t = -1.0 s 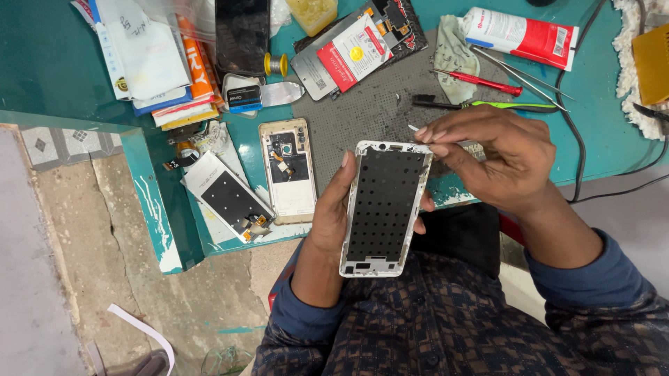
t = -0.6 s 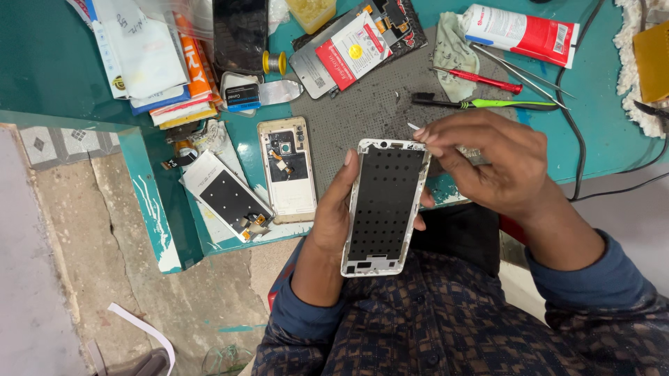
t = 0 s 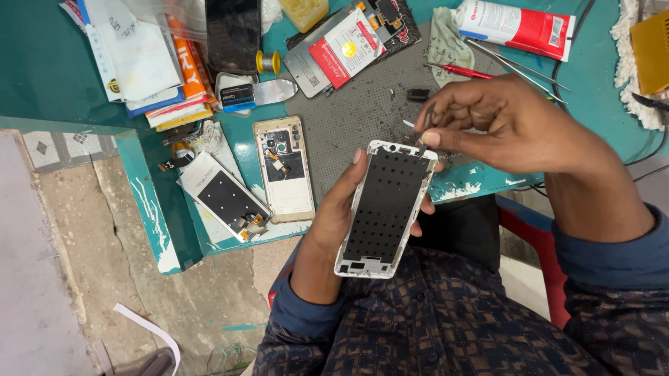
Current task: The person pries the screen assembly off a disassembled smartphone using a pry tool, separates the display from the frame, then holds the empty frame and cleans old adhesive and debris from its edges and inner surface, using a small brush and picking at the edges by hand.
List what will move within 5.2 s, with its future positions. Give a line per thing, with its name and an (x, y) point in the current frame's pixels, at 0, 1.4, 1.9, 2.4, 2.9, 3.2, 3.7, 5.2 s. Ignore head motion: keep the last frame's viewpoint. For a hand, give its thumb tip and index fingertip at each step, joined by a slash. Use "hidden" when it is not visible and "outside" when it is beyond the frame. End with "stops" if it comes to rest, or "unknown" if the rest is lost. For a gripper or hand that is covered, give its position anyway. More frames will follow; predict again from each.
thin metal pry tool: (428, 120) (434, 122) (437, 129) (437, 127) (441, 129) (447, 130) (444, 132) (451, 136)
left hand: (358, 150)/(423, 154) (347, 149)/(413, 164) (347, 152)/(416, 165) (349, 151)/(417, 163) (350, 151)/(417, 164) (353, 149)/(421, 170) (354, 153)/(421, 166) (356, 154)/(422, 173)
right hand: (430, 143)/(418, 131) (432, 134)/(424, 122) (438, 143)/(431, 137) (439, 139)/(432, 130) (443, 138)/(440, 130) (450, 140)/(454, 131) (442, 144)/(436, 137) (449, 147)/(444, 142)

